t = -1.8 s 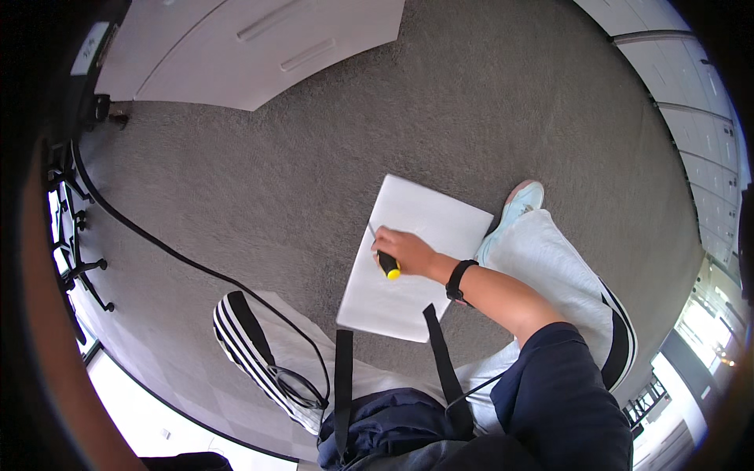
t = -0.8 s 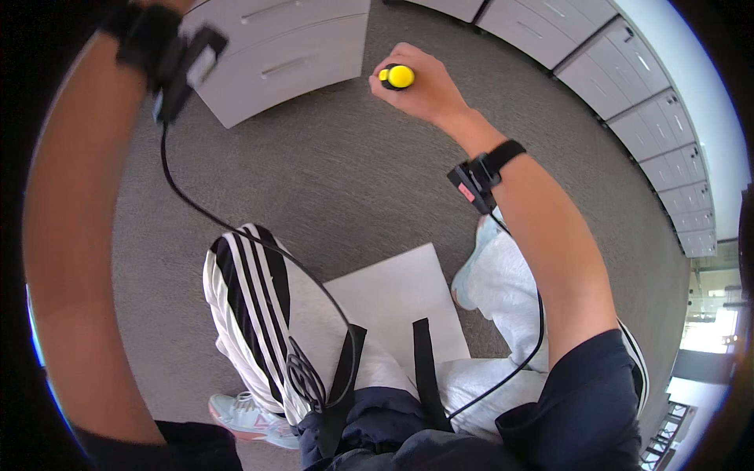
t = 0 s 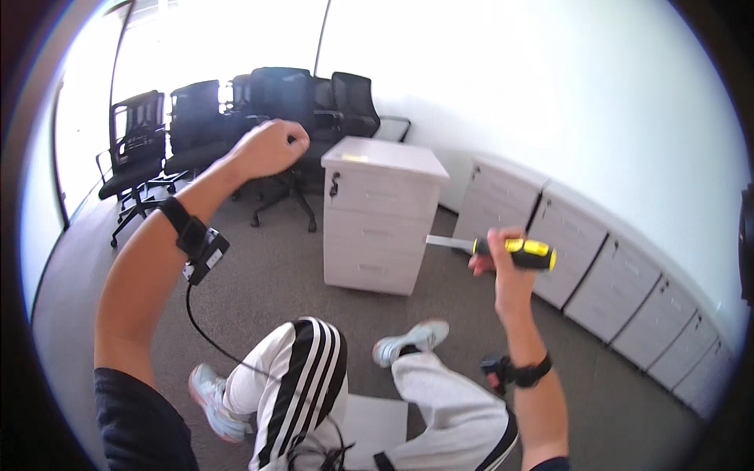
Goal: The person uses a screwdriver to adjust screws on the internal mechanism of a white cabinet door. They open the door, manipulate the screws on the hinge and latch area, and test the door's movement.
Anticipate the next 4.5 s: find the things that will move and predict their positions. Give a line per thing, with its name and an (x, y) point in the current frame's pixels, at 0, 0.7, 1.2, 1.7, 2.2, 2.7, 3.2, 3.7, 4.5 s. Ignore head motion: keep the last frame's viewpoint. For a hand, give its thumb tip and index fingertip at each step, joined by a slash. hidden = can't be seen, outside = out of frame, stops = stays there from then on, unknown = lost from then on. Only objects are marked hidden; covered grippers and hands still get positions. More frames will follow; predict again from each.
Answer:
black and yellow screwdriver: (497, 248) (503, 300) (443, 345) (450, 308) (492, 251) (456, 219) (451, 215) (454, 216) (486, 245)
white three-drawer cabinet: (379, 218) (379, 218) (376, 219) (371, 228) (360, 229) (366, 234) (368, 241) (364, 249) (369, 231)
white-fronted drawer with lock: (379, 193) (379, 193) (381, 193) (380, 213) (370, 227) (379, 236) (379, 236) (379, 237) (382, 246)
bunch of black keys: (335, 186) (335, 186) (335, 186) (335, 186) (335, 186) (318, 249) (304, 235) (317, 241) (313, 240)
left hand: (307, 140)/(305, 140) (367, 217)/(373, 203) (399, 211)/(391, 198) (397, 238)/(395, 217) (315, 237)/(311, 247) (315, 209)/(330, 234) (320, 205)/(314, 233) (316, 216)/(331, 224) (409, 278)/(403, 246)
right hand: (492, 232)/(497, 235) (507, 291)/(513, 292) (452, 331)/(451, 335) (455, 289)/(455, 294) (472, 242)/(480, 246) (451, 223)/(453, 197) (448, 220)/(448, 196) (450, 219)/(448, 195) (469, 249)/(473, 222)

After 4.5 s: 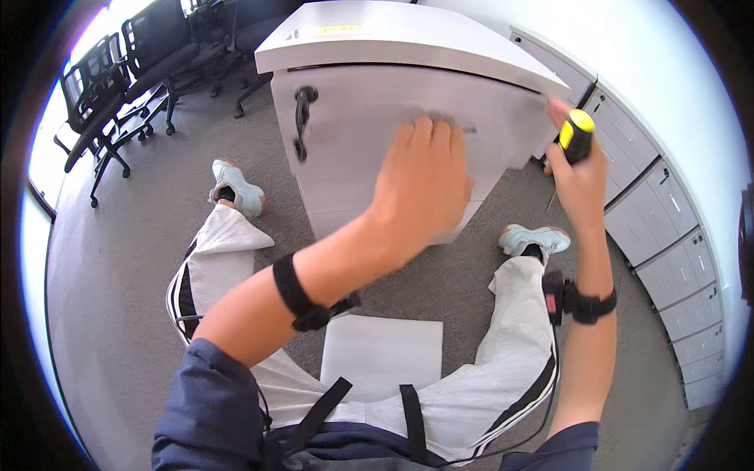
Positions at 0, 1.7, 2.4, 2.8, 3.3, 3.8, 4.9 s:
black and yellow screwdriver: (573, 144) (655, 264) (656, 191) (641, 179) (644, 192) (654, 202) (656, 94)
white three-drawer cabinet: (395, 106) (367, 105) (421, 134) (431, 102) (423, 58) stops
white-fronted drawer with lock: (418, 130) (494, 227) (532, 213) (531, 191) (521, 189) (508, 151) (527, 167)
left hand: (462, 182)/(454, 131) (335, 113)/(376, 57) (431, 102)/(432, 54) (424, 83)/(429, 46) (428, 135)/(458, 97) (475, 220)/(488, 165) (580, 62)/(596, 24)
right hand: (548, 144)/(553, 105) (624, 258)/(637, 232) (628, 192)/(633, 169) (619, 181)/(621, 155) (612, 189)/(625, 159) (624, 208)/(633, 167) (677, 120)/(680, 96)

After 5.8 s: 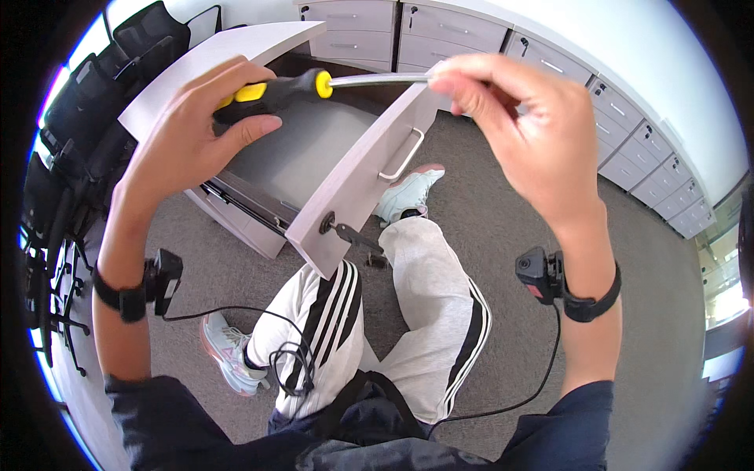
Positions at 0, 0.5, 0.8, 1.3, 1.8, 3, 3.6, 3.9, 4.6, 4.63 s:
black and yellow screwdriver: (300, 88) (329, 77) (332, 87) (344, 84) (355, 85) (295, 0) outside outside (303, 26) (312, 28)
left hand: (264, 119)/(268, 77) (301, 80)/(306, 69) (303, 89)/(312, 78) (312, 91)/(323, 83) (325, 90)/(338, 88) outside outside outside outside/(321, 11) outside/(329, 15)
right hand: (459, 79)/(453, 69) (497, 156)/(495, 157) (465, 166)/(464, 166) (455, 167)/(452, 166) (447, 152)/(436, 162) (174, 161)/(248, 142) (152, 152)/(175, 182) (167, 146)/(185, 174) (307, 33)/(328, 46) (358, 11)/(361, 32)

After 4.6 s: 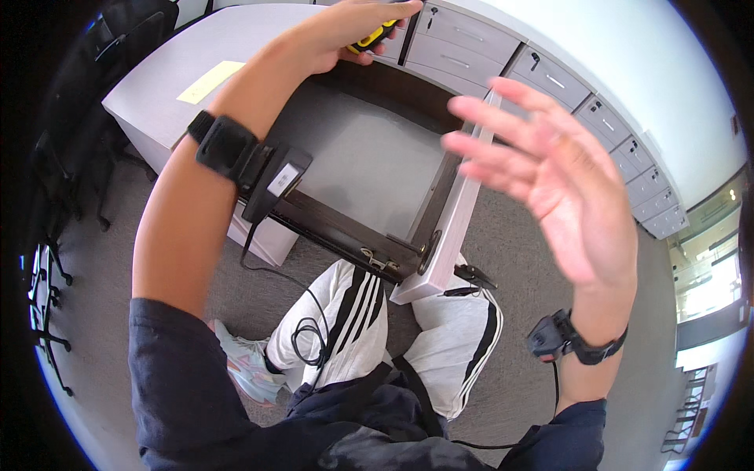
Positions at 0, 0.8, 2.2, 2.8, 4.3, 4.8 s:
black and yellow screwdriver: (377, 35) (403, 77) (380, 100) (367, 94) (387, 106) (381, 107)
white-fronted drawer with lock: (371, 174) (371, 174) (371, 174) (412, 178) (374, 183) (364, 185)
left hand: (414, 0)/(397, 25) (404, 59)/(378, 85) (347, 70)/(348, 77) (350, 59)/(345, 68) (351, 72)/(355, 82) (347, 72)/(349, 81)
right hand: (539, 112)/(485, 90) (530, 74)/(520, 69) (442, 92)/(444, 97) (479, 171)/(466, 122) (483, 168)/(478, 127) (474, 170)/(476, 133)

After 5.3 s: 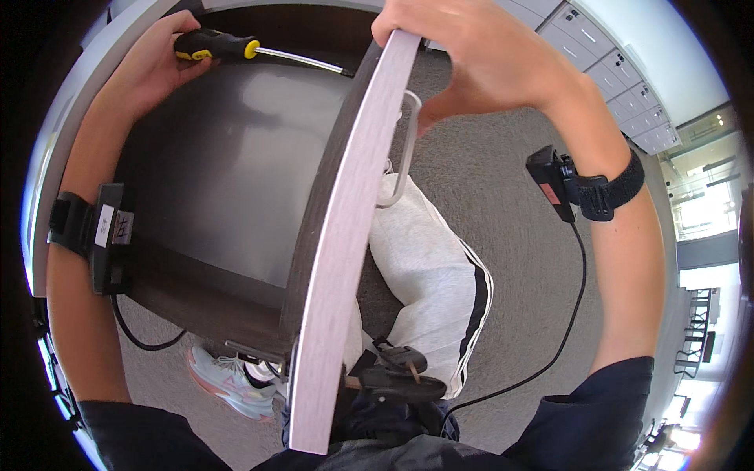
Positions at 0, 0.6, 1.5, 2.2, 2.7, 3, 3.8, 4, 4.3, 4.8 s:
black and yellow screwdriver: (242, 48) (246, 56) (270, 41) (275, 39) (275, 35) (274, 36) (268, 41) (270, 38) stops
white-fronted drawer with lock: (259, 188) (265, 183) (282, 196) (280, 193) (286, 196) stops
left hand: (204, 17)/(207, 33) (196, 21)/(196, 33) (209, 16)/(216, 25) (211, 15)/(219, 25) (211, 14)/(222, 21) (210, 12)/(217, 20) (206, 16)/(212, 26) (207, 14)/(212, 24) (209, 14)/(215, 24) (209, 14)/(220, 30)
right hand: (408, 117)/(393, 39) (419, 114)/(399, 51) (429, 164)/(379, 102) (432, 152)/(394, 100) (440, 147)/(391, 101) (443, 147)/(394, 98) (443, 109)/(394, 65) (443, 100)/(398, 64) stops

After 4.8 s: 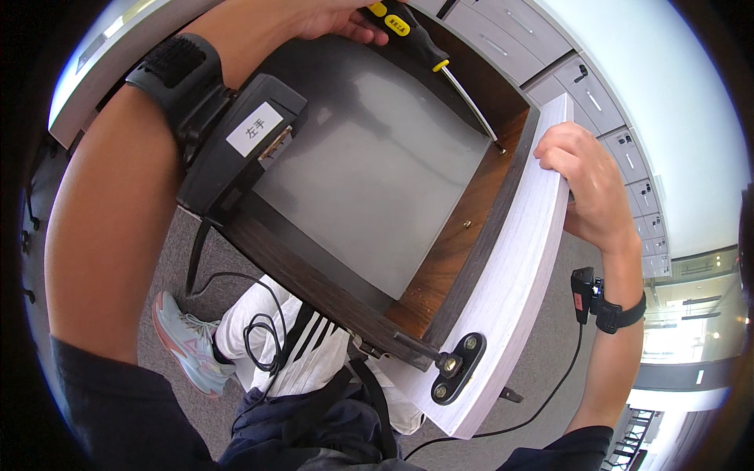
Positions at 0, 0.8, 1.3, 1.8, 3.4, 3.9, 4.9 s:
black and yellow screwdriver: (434, 57) (442, 55) (432, 64) (424, 73) (424, 65) (427, 63) (418, 71)
left hand: outside/(393, 18) outside/(411, 8) outside/(352, 19) (386, 18)/(344, 34) (398, 17)/(354, 40) (402, 7)/(385, 26) (400, 25)/(370, 55)

